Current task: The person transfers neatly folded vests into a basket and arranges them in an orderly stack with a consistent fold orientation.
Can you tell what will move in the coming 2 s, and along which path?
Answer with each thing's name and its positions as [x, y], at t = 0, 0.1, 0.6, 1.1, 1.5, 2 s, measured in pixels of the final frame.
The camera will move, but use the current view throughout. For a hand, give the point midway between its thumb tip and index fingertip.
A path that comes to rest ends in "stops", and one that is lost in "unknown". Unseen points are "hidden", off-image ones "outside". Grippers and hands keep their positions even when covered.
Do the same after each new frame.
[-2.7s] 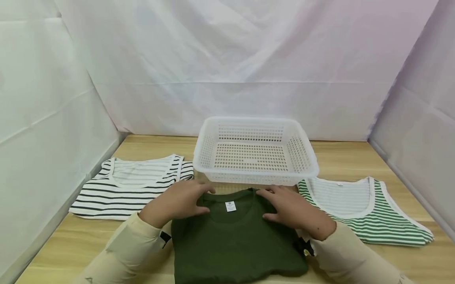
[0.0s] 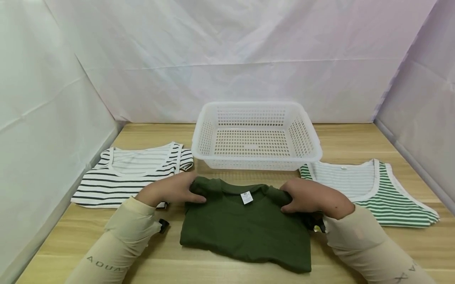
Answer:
dark green folded shirt: [245, 225] [246, 225] [245, 225] [246, 219] [250, 209] [252, 178]
left hand: [208, 195] [208, 198] [204, 201] [202, 196] [202, 190] [200, 163]
right hand: [285, 210] [284, 210] [280, 208] [280, 201] [287, 195] [301, 164]

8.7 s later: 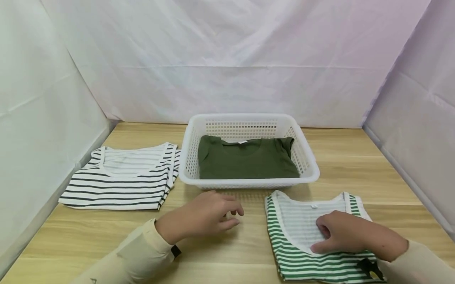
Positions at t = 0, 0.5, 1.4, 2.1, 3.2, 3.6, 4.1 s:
green and white striped vest: [320, 239] [284, 240] [259, 242] [262, 243] [260, 243] [261, 243] hidden
left hand: [242, 219] [239, 212] [220, 218] [223, 220] [216, 225] [219, 221] unknown
right hand: [321, 245] [284, 243] [274, 228] [287, 209] [290, 217] [293, 227] unknown

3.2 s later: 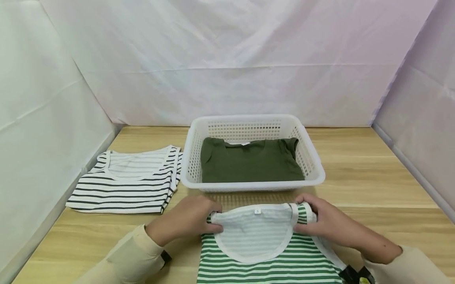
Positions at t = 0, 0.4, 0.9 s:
right hand: [294, 221] [297, 232] unknown

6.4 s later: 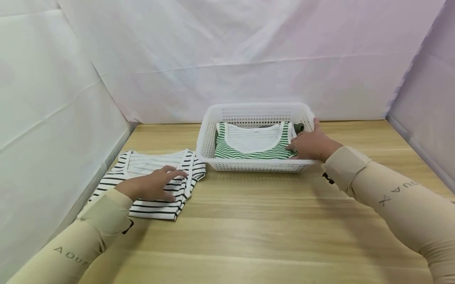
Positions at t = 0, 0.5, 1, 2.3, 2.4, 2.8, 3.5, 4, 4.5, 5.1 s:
white vest with black stripes: [146, 186] [163, 208] [198, 224] [245, 227] [245, 226] [245, 223] [244, 223] [244, 222] [244, 224] [248, 223]
left hand: [181, 188] [197, 214] [235, 226] [290, 216] [287, 216] [241, 194] [198, 191] [201, 199] [202, 197] [215, 194]
right hand: [287, 155] [287, 155] [287, 156] [286, 155] [286, 156] [285, 153] [289, 180] [286, 190] [279, 200] [278, 196]

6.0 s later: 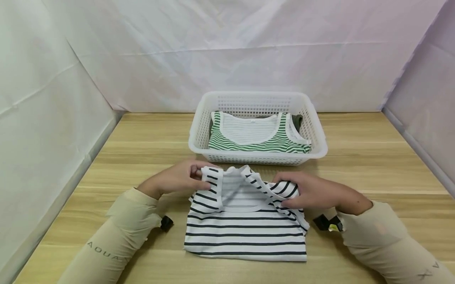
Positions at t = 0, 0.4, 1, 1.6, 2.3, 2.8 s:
white vest with black stripes: [246, 215] [246, 216] [245, 216] [246, 215] [247, 216] [248, 198]
left hand: [215, 182] [214, 201] [213, 203] [213, 204] [214, 206] [212, 187]
right hand: [278, 200] [276, 209] [271, 212] [273, 197] [273, 191] [293, 165]

